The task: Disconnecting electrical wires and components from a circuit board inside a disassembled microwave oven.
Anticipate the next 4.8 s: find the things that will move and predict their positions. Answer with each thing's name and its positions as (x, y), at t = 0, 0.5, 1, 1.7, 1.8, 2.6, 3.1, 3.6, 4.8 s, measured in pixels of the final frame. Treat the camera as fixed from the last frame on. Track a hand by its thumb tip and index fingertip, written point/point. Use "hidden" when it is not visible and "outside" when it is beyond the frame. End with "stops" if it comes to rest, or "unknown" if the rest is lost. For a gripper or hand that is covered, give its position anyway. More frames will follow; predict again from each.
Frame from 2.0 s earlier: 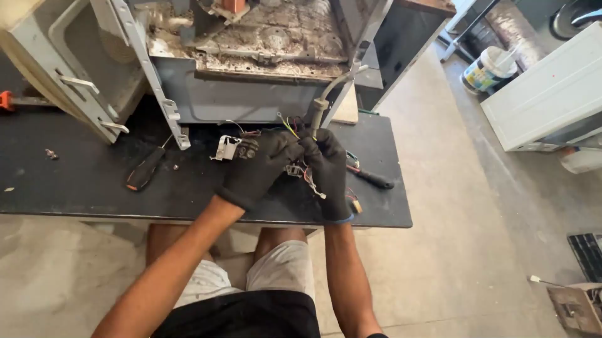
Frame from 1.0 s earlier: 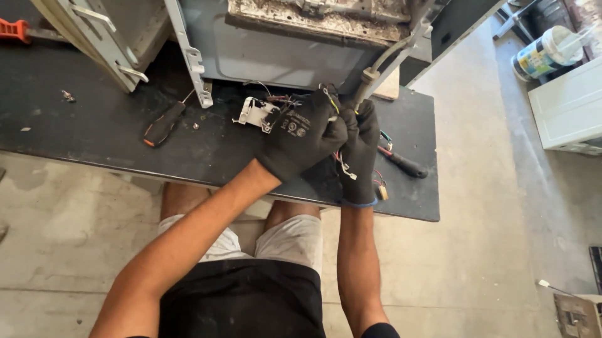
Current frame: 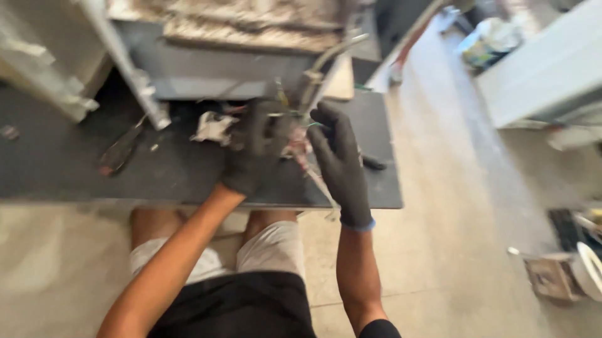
small black and orange screwdriver: (120, 150) (120, 150) (120, 150) (120, 150) (120, 150) (287, 201) (328, 158) (308, 146) (303, 139)
wire harness with white plastic switch bracket: (282, 139) (282, 144) (280, 140) (269, 136) (269, 136) (269, 136) (278, 137) (268, 138) (267, 136)
left hand: (286, 119)/(281, 113) (267, 95)/(273, 89) (268, 107)/(269, 105) (211, 182)/(210, 166) (160, 184)/(151, 164) (292, 229)/(283, 230) (265, 95)/(260, 96) (260, 98)/(263, 99) (254, 94)/(261, 97)
right hand: (311, 129)/(322, 105) (363, 163)/(361, 158) (352, 162)/(347, 158) (362, 157)/(365, 161) (367, 159)/(366, 157) (290, 221)/(284, 207) (324, 165)/(321, 146) (307, 155)/(309, 126) (302, 143)/(301, 119)

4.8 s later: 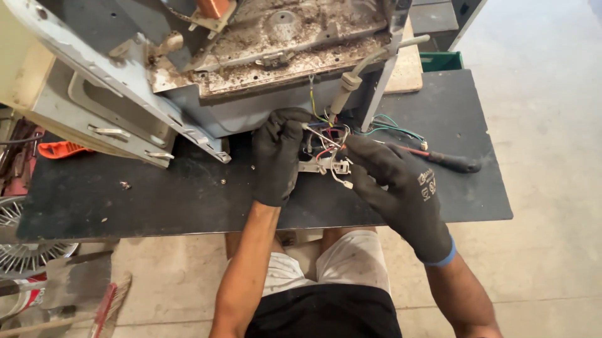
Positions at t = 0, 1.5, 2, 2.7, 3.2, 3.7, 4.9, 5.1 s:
small black and orange screwdriver: (356, 156) (355, 159) (357, 147) (353, 148) (350, 149) (354, 161) (363, 158) (359, 168)
left hand: (297, 116)/(305, 117) (296, 142)/(314, 128) (306, 131)/(316, 131) (306, 131)/(311, 126) (308, 140)/(307, 131) (309, 137)/(305, 138) (290, 106)/(304, 116) (295, 104)/(307, 119)
right hand: (350, 168)/(344, 143) (363, 166)/(349, 155) (356, 158)/(349, 135) (346, 162)/(340, 137) (343, 150)/(334, 135) (349, 155)/(338, 155) (362, 160)/(351, 147) (362, 164)/(354, 150)

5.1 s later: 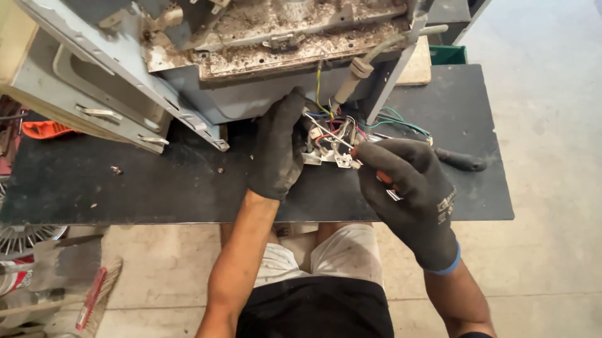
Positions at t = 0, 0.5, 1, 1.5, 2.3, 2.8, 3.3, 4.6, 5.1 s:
small black and orange screwdriver: (369, 163) (358, 158) (350, 159) (347, 158) (338, 149) (354, 150) (353, 153) (345, 154) (350, 154)
wire harness with white plastic switch bracket: (327, 141) (325, 142) (323, 140) (322, 141) (319, 143) (327, 147) (321, 148) stops
left hand: (303, 92)/(314, 109) (302, 89)/(309, 108) (298, 97)/(309, 109) (300, 101)/(314, 109) (307, 114)/(315, 125) (319, 119)/(321, 118) (315, 125)/(327, 117) (299, 122)/(318, 120) (303, 133)/(323, 121)
right hand: (373, 160)/(366, 144) (363, 158)/(354, 138) (351, 164)/(341, 142) (349, 166)/(334, 148) (340, 167)/(332, 141) (355, 151)/(350, 138) (356, 155)/(351, 139) (345, 158)/(339, 144) (350, 157)/(341, 144)

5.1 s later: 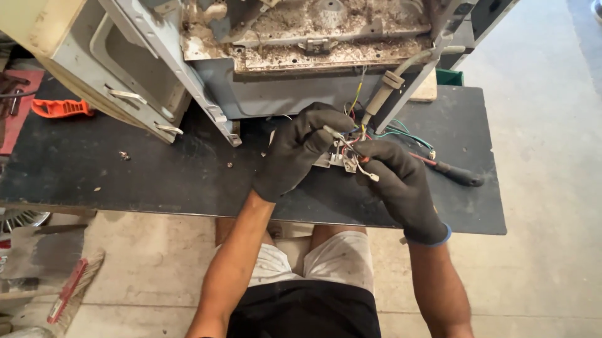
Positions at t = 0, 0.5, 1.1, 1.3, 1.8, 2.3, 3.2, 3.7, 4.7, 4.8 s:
small black and orange screwdriver: (367, 160) (376, 157) (370, 161) (368, 160) (365, 160) (365, 161) (361, 160) (388, 149) (367, 139) (367, 138)
left hand: (331, 135)/(348, 126) (341, 140)/(345, 132) (341, 131)/(344, 129) (336, 126)/(340, 128) (322, 115)/(344, 114) (326, 124)/(348, 130) (330, 117)/(341, 118) (325, 108)/(336, 105) (334, 108)/(340, 111) (333, 107)/(340, 110)
right hand: (366, 163)/(359, 150) (365, 162)/(360, 144) (357, 164)/(354, 146) (363, 158)/(356, 143) (361, 159)/(356, 145) (365, 161)/(358, 147) (356, 166)/(348, 150) (361, 141)/(374, 122) (349, 132)/(355, 132) (349, 132)/(355, 130)

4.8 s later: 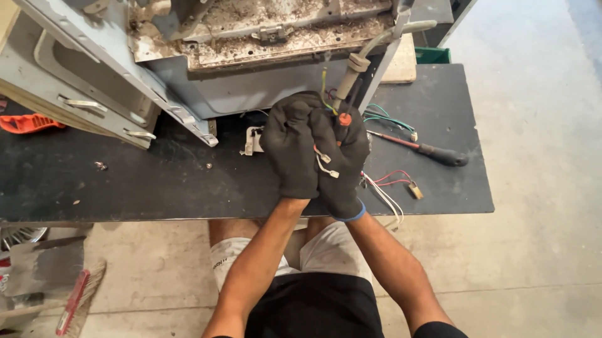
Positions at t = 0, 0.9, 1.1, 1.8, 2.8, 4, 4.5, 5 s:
wire harness with white plastic switch bracket: (320, 146) (314, 142) stops
left hand: (304, 95)/(311, 97) (295, 122)/(304, 106) (301, 118)/(297, 114) (299, 101)/(302, 120) (293, 106)/(290, 116) (285, 101)/(294, 126) (297, 112)/(300, 126) (297, 138)/(299, 119)
right hand: (325, 120)/(330, 118) (315, 111)/(312, 108) (315, 110)/(311, 110) (315, 121)/(316, 112) (319, 118)/(321, 114) (319, 117)/(322, 113) (318, 119)/(322, 115) (313, 114)/(313, 113)

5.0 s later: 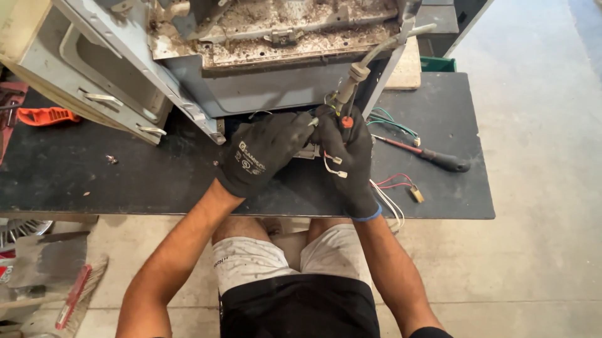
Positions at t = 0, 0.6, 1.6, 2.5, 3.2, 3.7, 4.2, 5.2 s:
left hand: (303, 139)/(306, 121) (308, 131)/(303, 119) (310, 120)/(304, 130) (303, 114)/(306, 127) (310, 109)/(312, 113) (301, 111)/(304, 113) (306, 115)/(305, 111) (299, 118)/(303, 123)

